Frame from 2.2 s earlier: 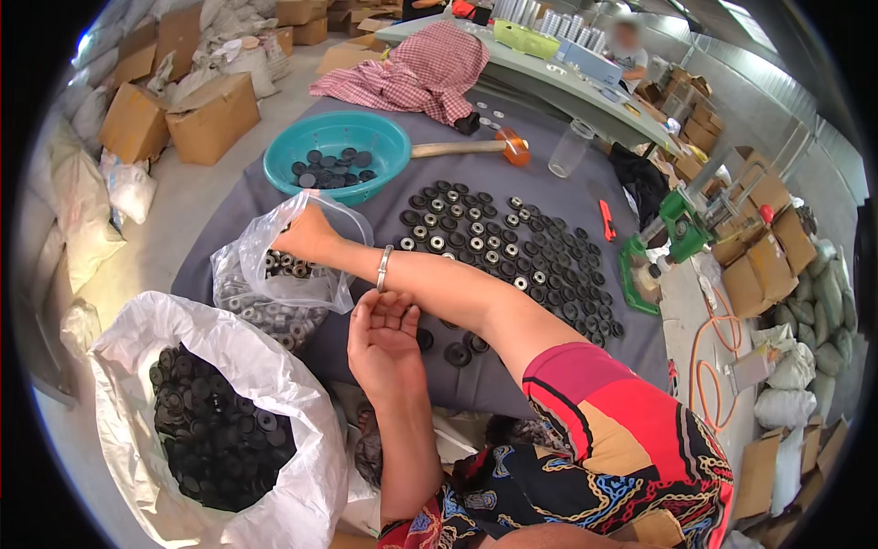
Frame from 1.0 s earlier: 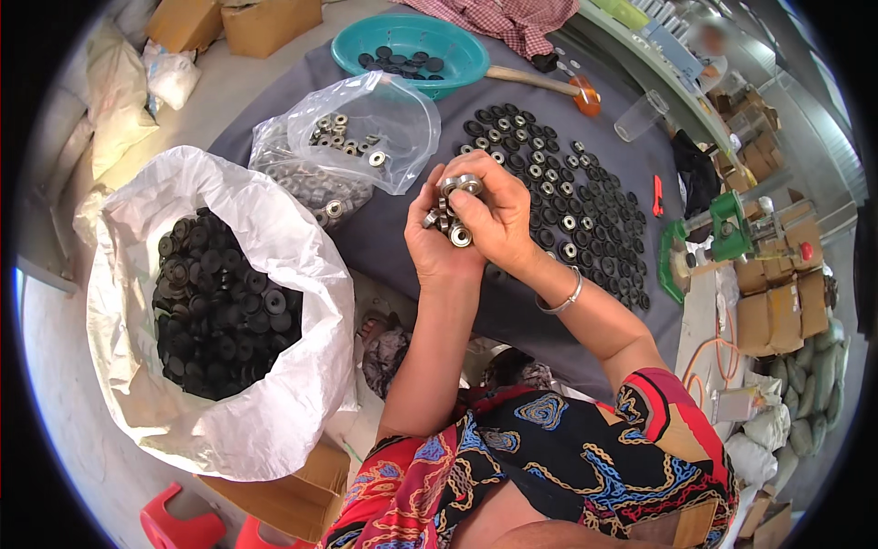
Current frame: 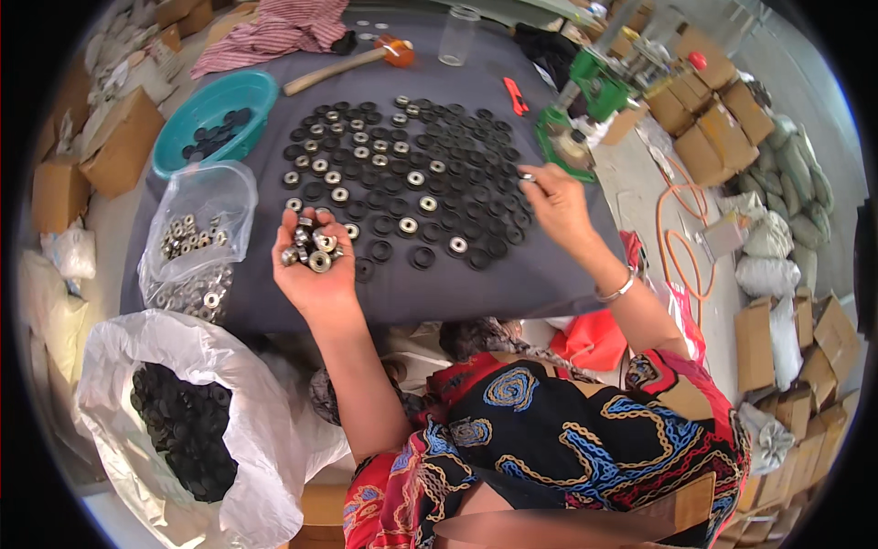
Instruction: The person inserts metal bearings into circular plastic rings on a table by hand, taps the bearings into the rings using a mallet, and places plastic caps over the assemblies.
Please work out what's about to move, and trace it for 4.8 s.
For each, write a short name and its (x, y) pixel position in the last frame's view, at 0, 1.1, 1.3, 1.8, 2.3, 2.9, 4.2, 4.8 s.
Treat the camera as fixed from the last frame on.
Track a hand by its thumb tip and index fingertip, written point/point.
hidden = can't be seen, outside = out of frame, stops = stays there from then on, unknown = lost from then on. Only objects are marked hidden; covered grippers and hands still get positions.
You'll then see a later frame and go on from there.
handful of metal bearings: (311, 244) (385, 223) (386, 221) (379, 220) (380, 221) (374, 227) (368, 221) (360, 226)
small metal bearing: (527, 177) (505, 173) (446, 147) (436, 167) stops
left hand: (281, 229)/(288, 210) (357, 205)/(371, 187) (356, 206)/(371, 187) (348, 204)/(361, 186) (349, 204)/(362, 185) (345, 213)/(357, 186) (338, 203)/(349, 187) (340, 214)/(352, 191)
right hand: (524, 185)/(522, 170) (513, 181)/(509, 167) (453, 152)/(446, 141) (443, 153)/(436, 145) (405, 212)/(382, 198) (404, 224)/(379, 204) (431, 130)/(428, 121) (392, 250)/(390, 241)

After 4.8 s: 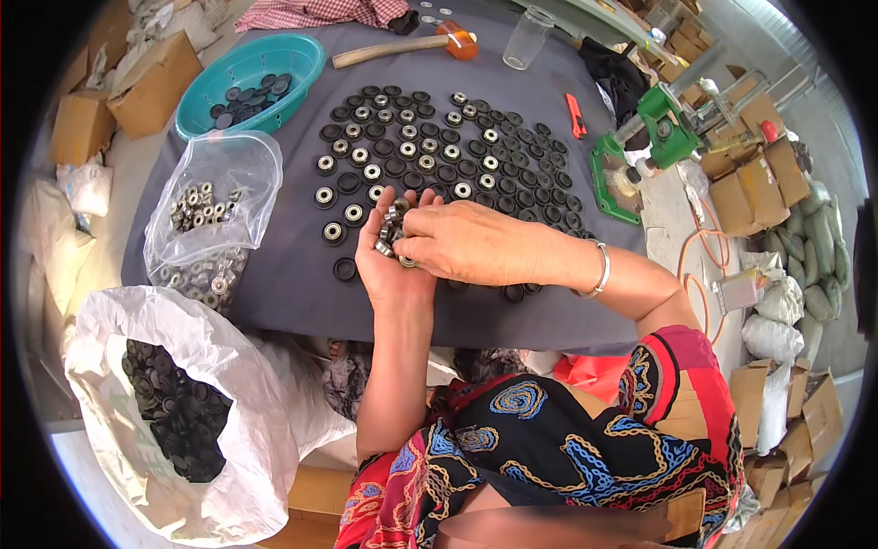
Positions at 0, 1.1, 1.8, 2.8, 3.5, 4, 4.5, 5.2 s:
handful of metal bearings: (394, 231) (393, 232) (374, 236) (389, 228) (399, 227) (409, 216) (406, 229) (405, 226)
left hand: (374, 213)/(392, 190) (365, 210)/(379, 192) (364, 214)/(378, 187) (359, 209)/(372, 187) (366, 209)/(383, 187) (379, 196)/(392, 178) stops
right hand: (426, 266)/(426, 256) (483, 107)/(484, 100) (384, 259)/(375, 243) (523, 108)/(522, 100) (519, 123)/(517, 116) (486, 120)/(480, 110) (421, 202)/(408, 193) (517, 130)/(518, 122)

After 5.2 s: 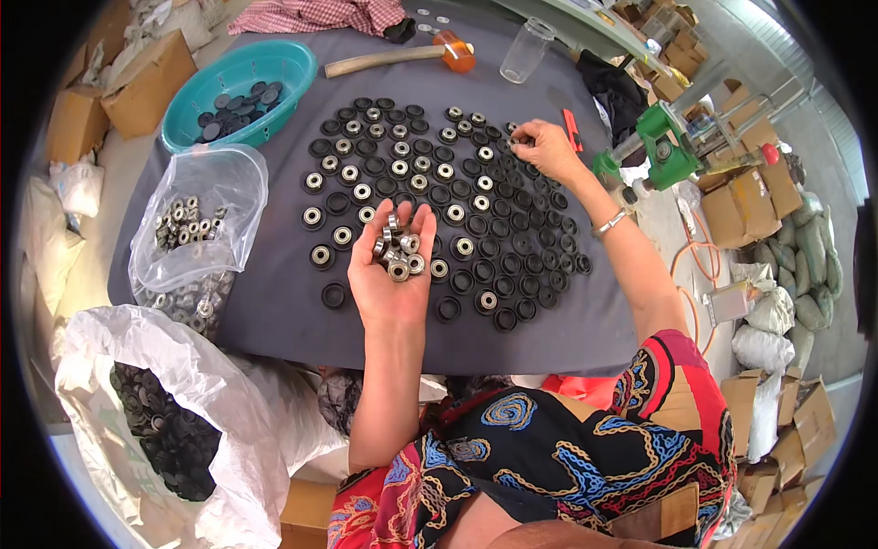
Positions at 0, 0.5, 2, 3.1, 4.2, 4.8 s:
small metal bearing: hidden hidden (588, 220) (514, 156) hidden (509, 154)
right hand: (515, 147)/(516, 138) (511, 150)/(511, 142) (585, 216)/(585, 213) (516, 163)/(513, 152) (508, 157)/(506, 145) (418, 241)/(412, 226)

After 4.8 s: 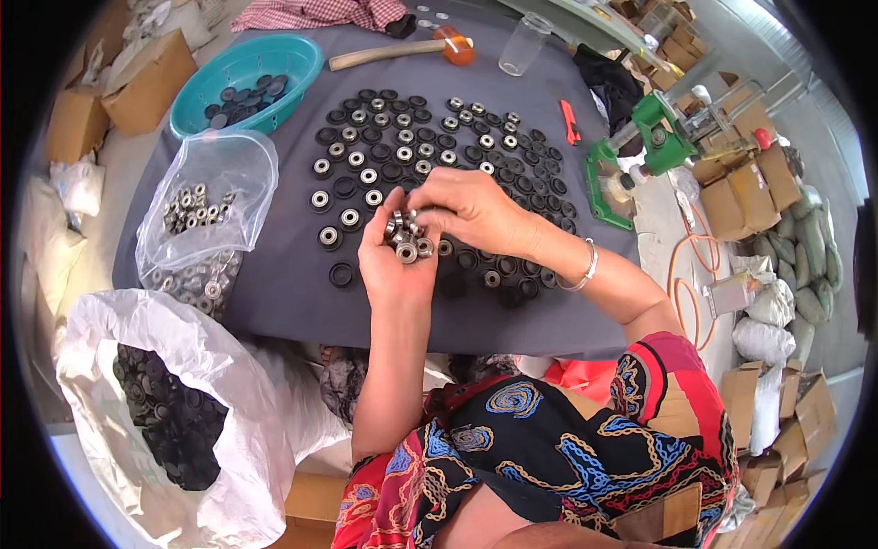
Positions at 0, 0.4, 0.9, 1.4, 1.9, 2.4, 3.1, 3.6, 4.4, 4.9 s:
handful of metal bearings: (407, 236) (431, 241) (410, 238) (412, 236) (405, 233) (398, 236) (400, 231) (411, 231) (406, 232) (402, 230)
small metal bearing: hidden (436, 205) (508, 146) (499, 156) stops
small metal bearing: hidden hidden hidden hidden hidden (431, 235) (519, 163) stops
small metal bearing: hidden hidden hidden hidden hidden hidden hidden hidden (438, 218) (529, 138)
left hand: (380, 206)/(400, 190) (417, 203)/(431, 204) (393, 204)/(407, 192) (392, 203)/(407, 192) (376, 206)/(393, 191) (369, 212)/(388, 194) (376, 205)/(391, 193) stops
right hand: (426, 220)/(419, 206) (440, 212)/(430, 193) (511, 151)/(506, 138) (502, 162)/(499, 151) (447, 219)/(437, 200) (452, 236)/(439, 217) (521, 169)/(518, 159) (494, 177)/(487, 163) (455, 218)/(445, 198) (529, 144)/(532, 136)

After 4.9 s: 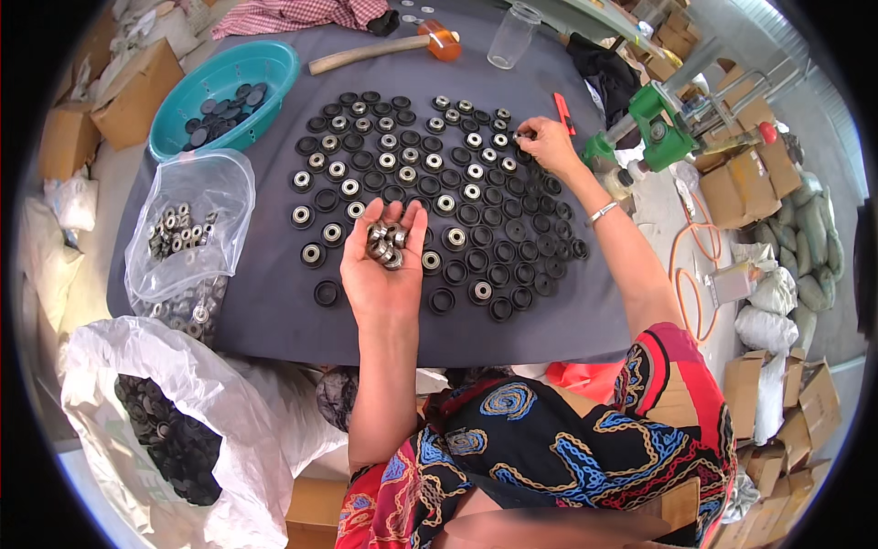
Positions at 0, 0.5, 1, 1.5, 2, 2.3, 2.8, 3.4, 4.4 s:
handful of metal bearings: (386, 243) (383, 245) (392, 242) (409, 245) (410, 256) (398, 251) (396, 252) (398, 238) (422, 255)
small metal bearing: hidden hidden hidden (408, 214) (427, 205) (539, 129) (535, 148) hidden (535, 146)
left hand: (358, 219)/(378, 204) (355, 220)/(372, 205) (360, 220)/(380, 200) (393, 213)/(404, 204) (401, 216)/(409, 207) (383, 215)/(392, 205) (382, 217)/(392, 206) (365, 218)/(393, 198) (403, 217)/(425, 209)
right hand: (519, 141)/(521, 132) (518, 137)/(518, 131) (423, 244)/(403, 230) (419, 213)/(404, 204) (452, 204)/(439, 184) (536, 134)/(537, 123) (537, 152)/(535, 139) (497, 155)/(495, 142) (426, 235)/(420, 220)

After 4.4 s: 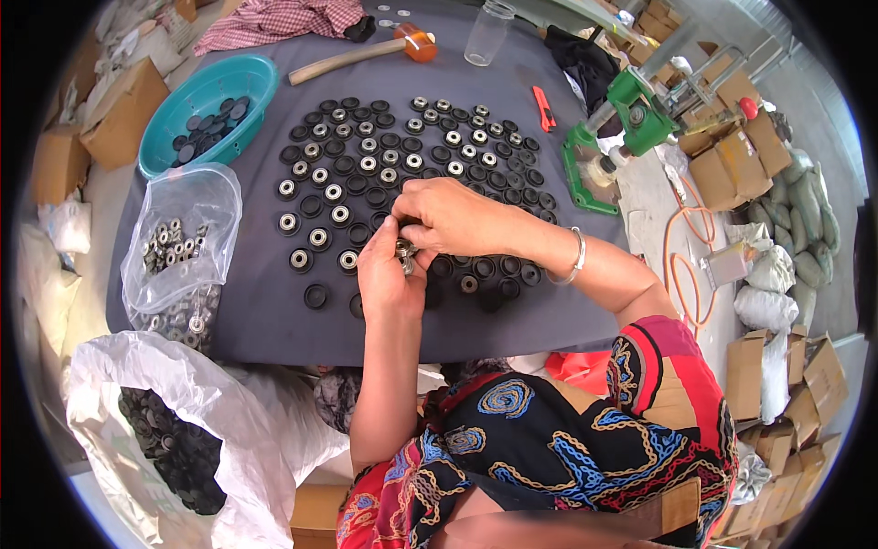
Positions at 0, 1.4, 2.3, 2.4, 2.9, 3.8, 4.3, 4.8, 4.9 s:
handful of metal bearings: (406, 254) (391, 240) (382, 247) (385, 246) (384, 246) (383, 255) (375, 249) (383, 246) (386, 246)
small metal bearing: hidden hidden (516, 159) (520, 170) (513, 177) stops
small metal bearing: hidden hidden hidden hidden hidden (397, 240) (505, 215) (498, 219) hidden
left hand: (385, 218)/(406, 208) (359, 221)/(389, 200) (358, 218)/(385, 201) (358, 217)/(384, 202) (358, 217)/(383, 202) (351, 225)/(383, 204) (349, 221)/(378, 203) (342, 220)/(382, 197) (342, 221)/(384, 194)
right hand: (408, 234)/(402, 220) (430, 215)/(413, 201) (519, 166)/(517, 152) (523, 176)/(520, 164) (518, 183)/(515, 171) (415, 240)/(400, 221) (511, 222)/(506, 208) (502, 227)/(498, 213) (494, 224)/(489, 208)

